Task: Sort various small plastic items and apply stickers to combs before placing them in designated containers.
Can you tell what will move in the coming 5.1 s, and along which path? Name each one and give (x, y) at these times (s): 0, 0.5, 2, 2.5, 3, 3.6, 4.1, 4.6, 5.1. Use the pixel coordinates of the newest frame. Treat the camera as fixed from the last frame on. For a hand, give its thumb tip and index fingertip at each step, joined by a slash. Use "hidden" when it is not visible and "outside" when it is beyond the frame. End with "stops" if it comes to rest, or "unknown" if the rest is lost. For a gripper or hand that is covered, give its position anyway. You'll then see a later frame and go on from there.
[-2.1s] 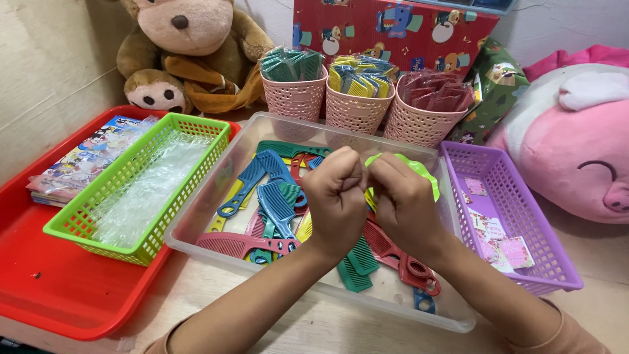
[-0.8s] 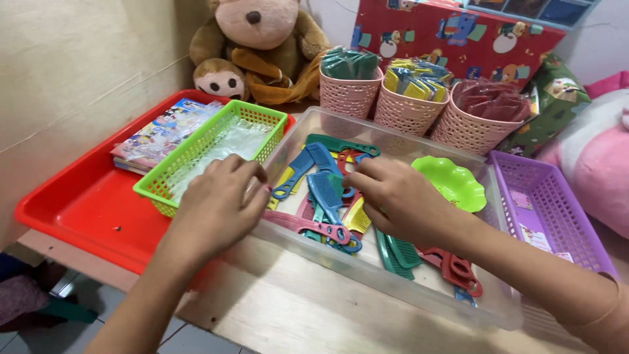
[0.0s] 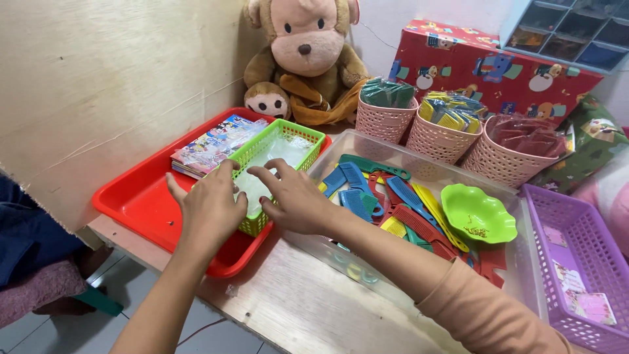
clear plastic sleeve: hidden hidden (461, 225) (439, 254) (442, 254) (446, 246) (438, 250) stops
left hand: (239, 198)/(235, 171) (236, 183)/(244, 175) (462, 217)/(463, 213) (439, 258)/(438, 254) (438, 259)/(433, 253) (447, 250)/(447, 242) (439, 254)/(439, 248) (435, 255)/(433, 249) (435, 256)/(432, 250)
right hand: (264, 200)/(252, 171) (264, 199)/(256, 154) (466, 252)/(458, 242) (444, 282)/(445, 270) (445, 281)/(445, 268) (443, 274)/(444, 268) (445, 278)/(442, 265) (446, 275)/(443, 265) (446, 278)/(449, 271)

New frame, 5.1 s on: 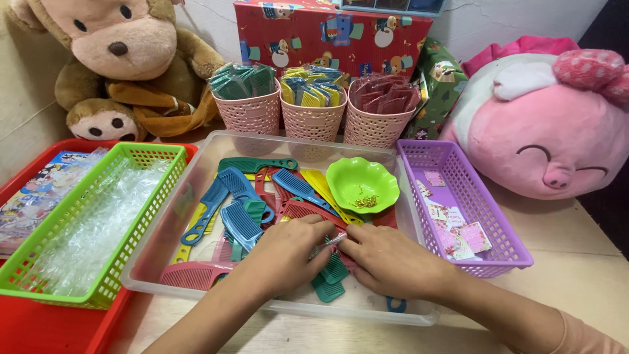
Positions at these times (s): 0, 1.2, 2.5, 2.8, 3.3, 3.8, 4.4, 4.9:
clear plastic sleeve: (333, 241) (331, 243) (330, 222) (330, 221) (331, 214) (334, 223) (334, 222) (341, 238)
left hand: (330, 249)/(327, 243) (329, 251)/(324, 246) (324, 229)/(322, 229) (318, 234)/(324, 221) (316, 222)/(332, 206) (323, 233)/(334, 217) (325, 232)/(332, 219) (329, 254)/(340, 238)
right hand: (348, 265)/(349, 256) (345, 266)/(346, 256) (343, 266)/(347, 256) (346, 269)/(345, 251) (348, 273)/(344, 248) (349, 270)/(341, 246) (347, 269)/(342, 250) (348, 273)/(353, 258)

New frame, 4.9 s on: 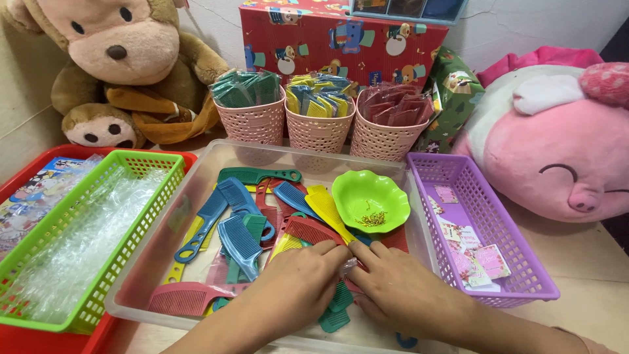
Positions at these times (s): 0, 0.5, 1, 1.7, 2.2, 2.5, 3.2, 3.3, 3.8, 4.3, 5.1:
red plastic comb: (316, 232) (316, 232) (316, 232) (316, 232) (329, 242) (340, 237) (380, 220) (382, 218) (368, 211) (370, 205) (367, 202)
clear plastic sleeve: (349, 265) (349, 265) (326, 235) (225, 269) (224, 278) stops
left hand: (334, 279)/(347, 261) (338, 278)/(347, 263) (317, 243)/(327, 236) (319, 272)/(307, 261) (363, 292)/(348, 292) (354, 261)/(345, 260) (357, 246)/(339, 157) (362, 251)/(339, 162) (356, 229)/(340, 155) (365, 237)/(361, 169) (355, 242)/(342, 170)
right hand: (355, 298)/(360, 281) (355, 299)/(359, 282) (352, 290)/(362, 262) (362, 303)/(338, 261) (354, 297)/(353, 293) (354, 283)/(364, 284) (376, 241)/(371, 226) (376, 236)/(368, 226) (361, 268)/(367, 205) (365, 270)/(354, 230) (359, 275)/(341, 232)

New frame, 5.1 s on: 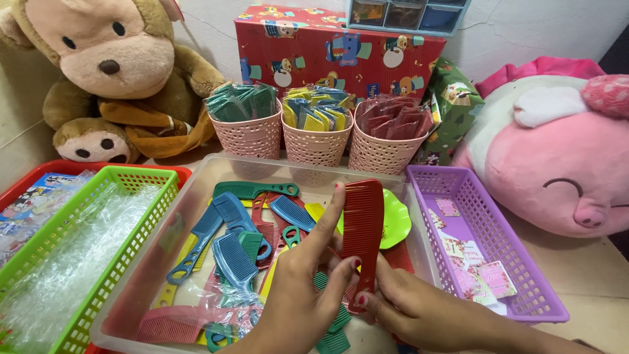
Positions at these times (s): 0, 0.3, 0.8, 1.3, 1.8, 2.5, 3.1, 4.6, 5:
left hand: (353, 263)/(339, 188) (354, 263)/(354, 199) (355, 261)/(352, 197) (356, 261)/(354, 197) (357, 261)/(354, 201) (356, 260)/(358, 204) (358, 261)/(358, 208) (357, 259)/(357, 218) (357, 259)/(357, 220)
right hand: (357, 297)/(338, 250) (356, 300)/(334, 263) (358, 305)/(332, 274) (359, 304)/(334, 270) (360, 305)/(334, 276) (357, 304)/(331, 269) (359, 306)/(335, 281) (359, 308)/(340, 294) (361, 309)/(341, 290)

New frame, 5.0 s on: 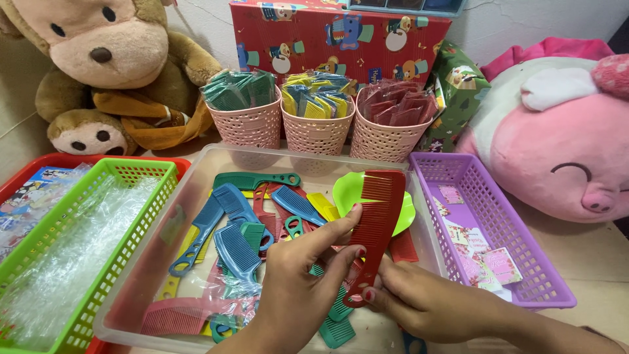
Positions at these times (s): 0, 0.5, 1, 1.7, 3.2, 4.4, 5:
left hand: (359, 248)/(358, 209) (357, 249)/(359, 213) (358, 250)/(360, 215) (358, 249)/(360, 221) (359, 249)/(359, 231) (358, 251)/(358, 242) (358, 248)/(355, 248)

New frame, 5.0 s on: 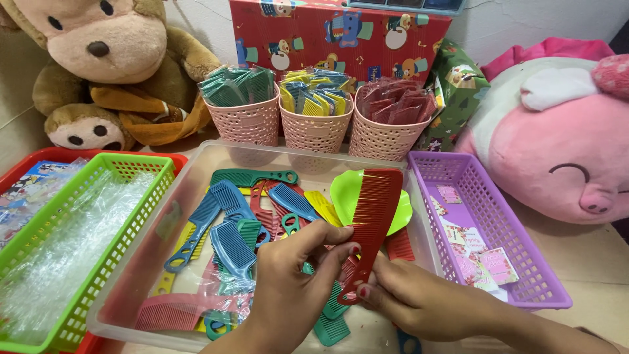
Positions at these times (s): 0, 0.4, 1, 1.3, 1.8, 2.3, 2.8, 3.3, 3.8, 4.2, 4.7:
left hand: (352, 245)/(349, 245) (351, 243)/(345, 247) (351, 242)/(345, 243) (348, 238)/(354, 232) (344, 237)/(350, 237) (344, 239)/(349, 237) (343, 238)/(345, 241) (344, 239)/(344, 240) (342, 238)/(343, 238) (341, 240)/(345, 236) (341, 243)/(346, 243)
right hand: (356, 293)/(347, 284) (354, 293)/(330, 269) (352, 295)/(338, 273) (361, 287)/(337, 250) (361, 287)/(335, 256) (359, 288)/(335, 250) (358, 289)/(331, 249) (360, 289)/(334, 250) (359, 289)/(334, 247) (361, 288)/(336, 248) (362, 287)/(339, 247)

